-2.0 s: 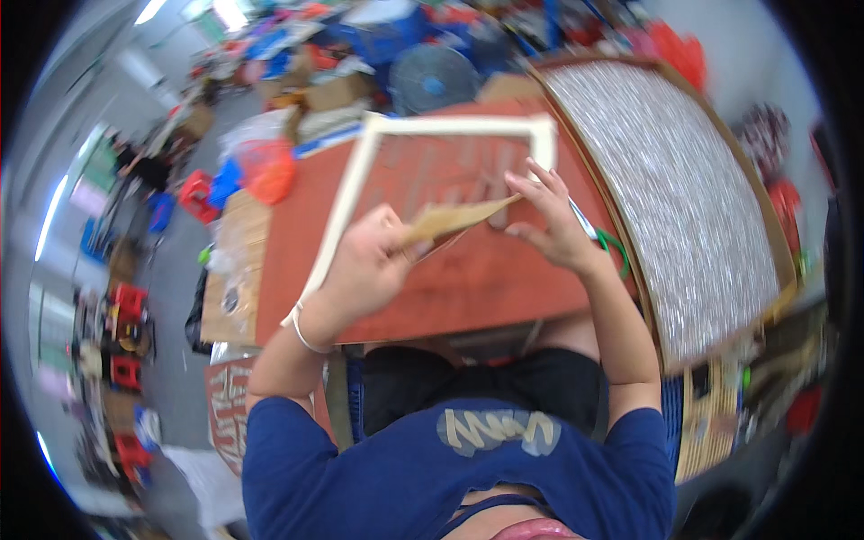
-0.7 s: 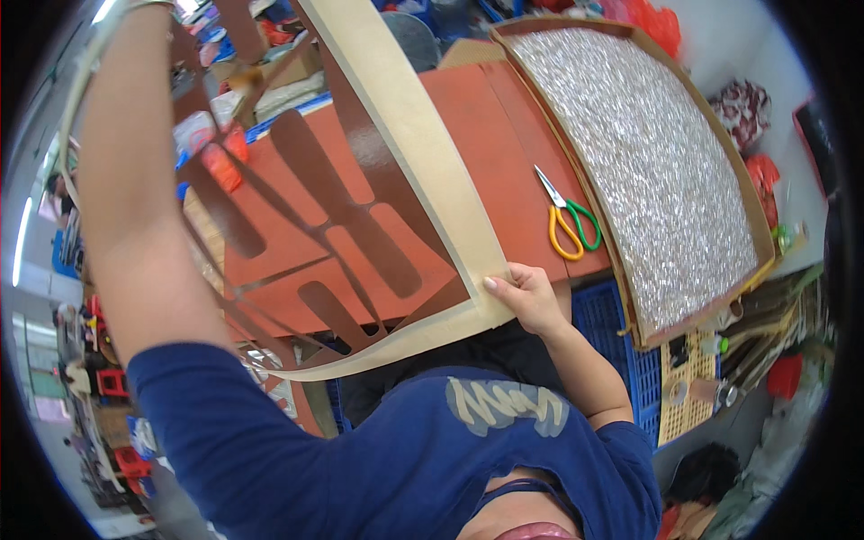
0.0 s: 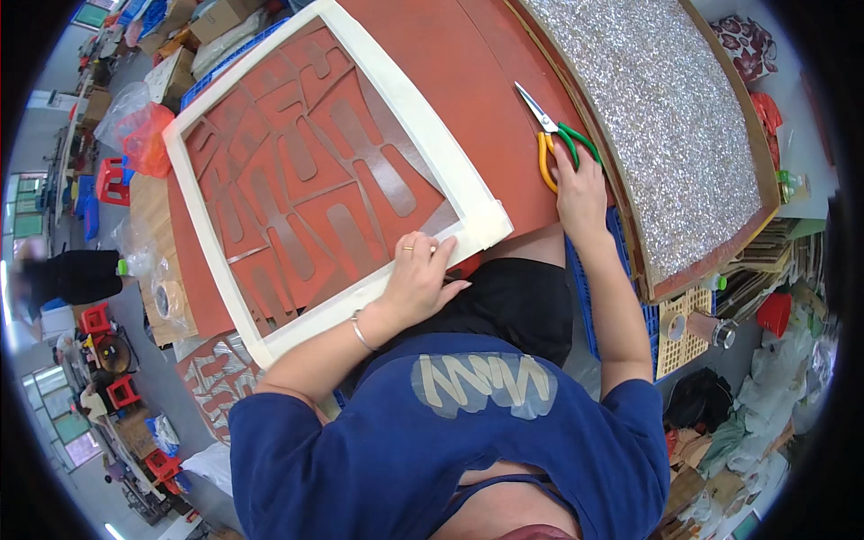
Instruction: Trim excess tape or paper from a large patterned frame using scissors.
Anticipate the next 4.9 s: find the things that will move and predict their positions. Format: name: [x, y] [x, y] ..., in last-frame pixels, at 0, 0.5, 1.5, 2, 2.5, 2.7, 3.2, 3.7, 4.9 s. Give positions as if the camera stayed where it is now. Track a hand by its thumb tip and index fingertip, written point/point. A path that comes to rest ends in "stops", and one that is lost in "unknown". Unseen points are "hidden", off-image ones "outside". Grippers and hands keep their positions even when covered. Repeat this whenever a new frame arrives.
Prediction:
scissors with yellow and green handles: [556, 135] [557, 291] [529, 271] [522, 260] [520, 262] [548, 270] [538, 285] [569, 275] [510, 259]
left hand: [460, 279]/[454, 239] [485, 249]/[491, 234] [487, 248]/[497, 234] [489, 250]/[500, 238] [490, 252]/[499, 241] [490, 250]/[496, 240] [485, 246]/[487, 238] [472, 240]/[474, 232] [486, 256]/[490, 253]
right hand: [561, 169]/[564, 149] [547, 318]/[554, 269] [531, 287]/[530, 280] [525, 285]/[523, 268] [533, 281]/[524, 279] [589, 279]/[537, 285] [558, 315]/[543, 291] [561, 296]/[563, 281] [509, 282]/[516, 270]

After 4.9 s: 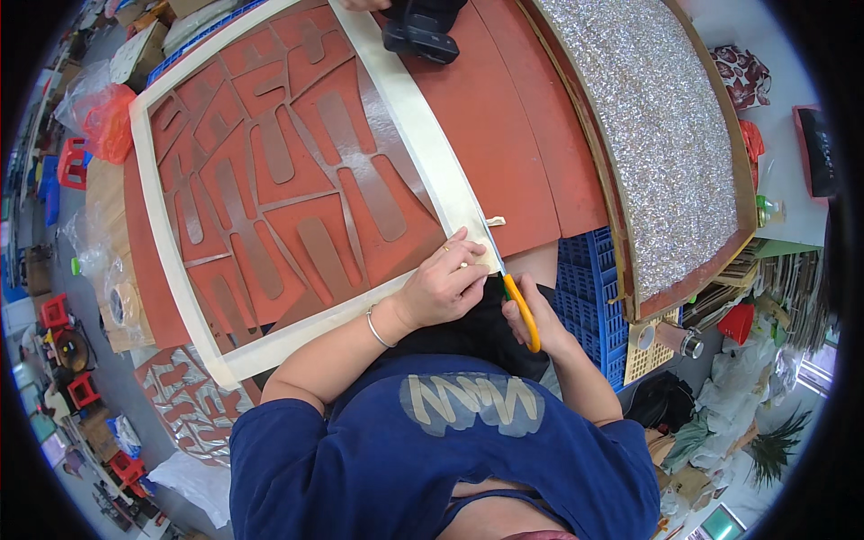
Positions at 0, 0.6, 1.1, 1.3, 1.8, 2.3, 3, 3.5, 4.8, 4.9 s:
brown cut-out pattern sheet with cream tape border: [290, 182] [293, 182] [292, 183] [291, 184] [291, 186] [290, 194] stops
left hand: [481, 275]/[487, 272] [483, 283]/[486, 281] [483, 283]/[485, 282] [483, 282]/[484, 283] [482, 292]/[482, 293] [482, 316]/[485, 317] [481, 329]/[481, 330] [479, 335]/[479, 336] [476, 354]/[473, 355] [476, 354]/[472, 355]
right hand: [503, 303]/[505, 287] [507, 286]/[497, 283] [507, 286]/[501, 283] [521, 284]/[497, 286] [513, 282]/[498, 281] [503, 292]/[498, 290] [506, 284]/[491, 276] [503, 292]/[492, 272] [504, 285]/[491, 278] [502, 284]/[490, 277]

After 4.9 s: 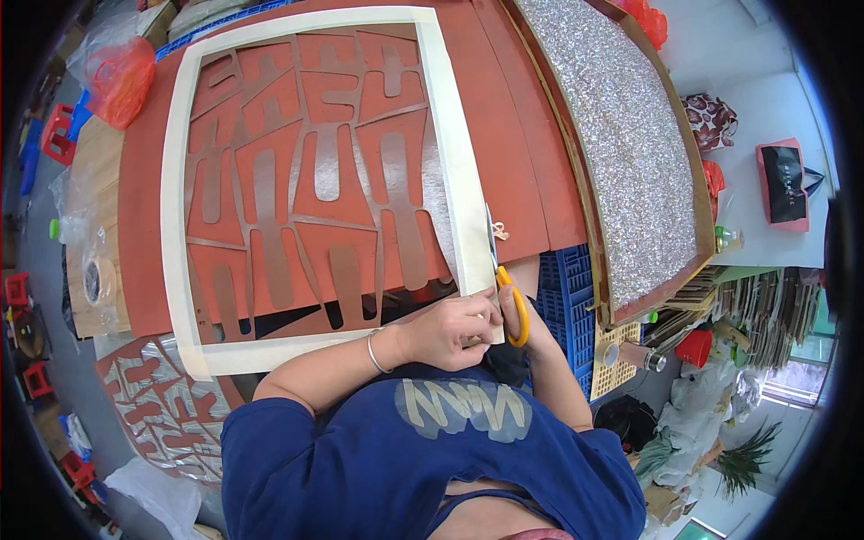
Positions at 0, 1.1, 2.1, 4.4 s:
scissors with yellow and green handles: [501, 274] [505, 262] [505, 256] [546, 245]
left hand: [483, 345]/[483, 344] [485, 356]/[481, 354] [482, 360]/[478, 361] [461, 197]/[483, 208]
right hand: [502, 286]/[486, 284] [510, 264]/[484, 263] [503, 262]/[489, 258] [605, 232]/[535, 251]

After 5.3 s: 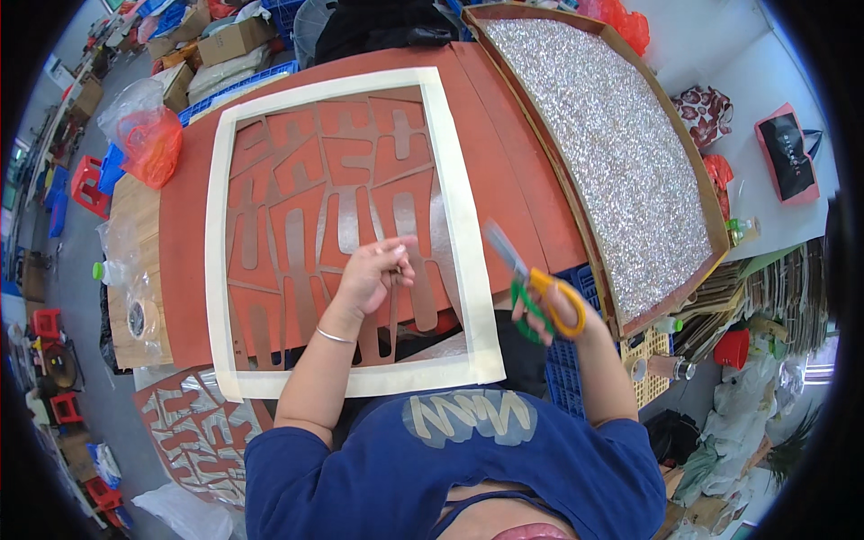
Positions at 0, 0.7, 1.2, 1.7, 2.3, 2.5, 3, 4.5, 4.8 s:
brown cut-out pattern sheet with cream tape border: [340, 227] [342, 224] [354, 221] [350, 227] [350, 222] [348, 212] [358, 203] [346, 204] [346, 204]
scissors with yellow and green handles: [531, 281] [526, 278] [538, 196] [538, 198] [538, 198] [538, 198] [537, 224] [495, 227] [495, 221]
left hand: [401, 243]/[415, 245] [468, 194]/[477, 182] [480, 197]/[475, 185] [474, 183]/[460, 173] [447, 178]/[445, 176] [446, 179]/[447, 172] [456, 161]/[466, 159] [442, 142]/[442, 125] [441, 141]/[440, 122]
right hand: [552, 283]/[520, 291] [522, 278]/[524, 283] [536, 209]/[553, 201] [480, 261]/[483, 266] [478, 246]/[475, 248] [481, 202]/[484, 200] [527, 245]/[548, 220] [477, 254]/[509, 218] [477, 246]/[511, 213]

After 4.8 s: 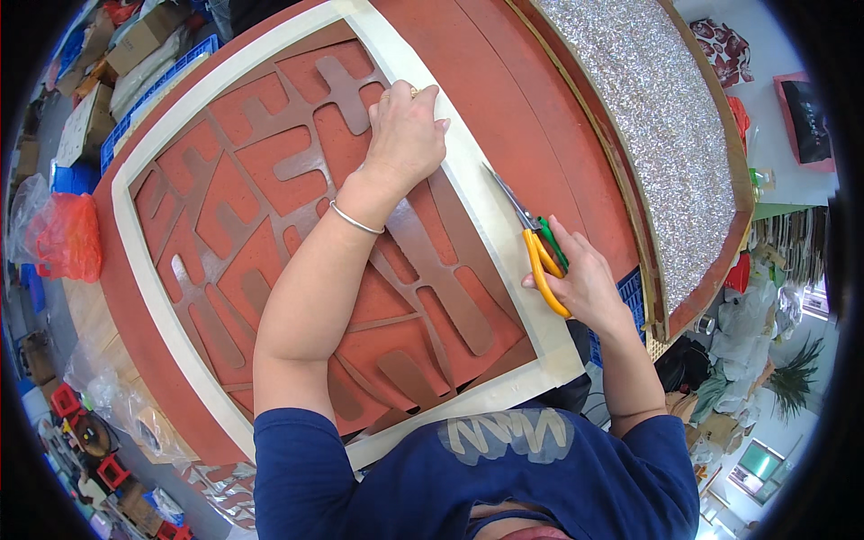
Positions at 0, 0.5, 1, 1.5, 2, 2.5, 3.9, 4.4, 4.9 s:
brown cut-out pattern sheet with cream tape border: [321, 243] [321, 242] [319, 246] [319, 245] [318, 244] [318, 245] [279, 277] [285, 299] [276, 317]
scissors with yellow and green handles: [535, 235] [529, 228] [520, 217] [517, 207] [514, 205] [515, 201] [521, 207] [529, 219] [537, 223]
left hand: [442, 122]/[434, 91] [440, 116]/[432, 88] [437, 120]/[433, 91] [433, 116]/[430, 85] [431, 117]/[429, 87] [421, 99]/[414, 76] [414, 108]/[411, 89] [392, 120]/[390, 84] [402, 153]/[398, 108]
right hand: [522, 285]/[554, 221] [515, 274]/[552, 213] [511, 261]/[549, 198] [501, 254]/[546, 190] [492, 262]/[546, 188] [510, 244]/[541, 186] [501, 297]/[559, 174] [498, 310]/[573, 192] [504, 319]/[579, 187]

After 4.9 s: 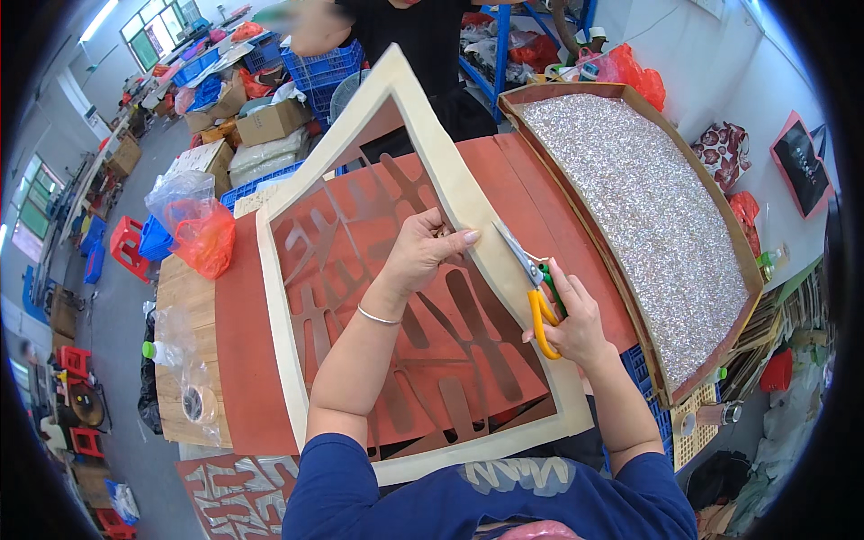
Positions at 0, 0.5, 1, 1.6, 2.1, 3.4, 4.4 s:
scissors with yellow and green handles: [539, 286] [539, 283] [541, 278] [543, 272] [540, 267] [540, 265] [543, 258]
curled cream tape trimming: hidden [448, 240] [453, 248] [461, 253] [464, 257] hidden hidden
left hand: [473, 232]/[473, 219] [482, 242]/[483, 230] [489, 249]/[490, 236] [496, 261]/[502, 245] [499, 262]/[502, 253] [505, 262]/[512, 259] [487, 229]/[507, 250]
right hand: [519, 339]/[554, 259] [516, 339]/[555, 257] [517, 334]/[556, 252] [519, 330]/[560, 244] [516, 324]/[559, 238] [517, 324]/[559, 233] [521, 311]/[559, 228]

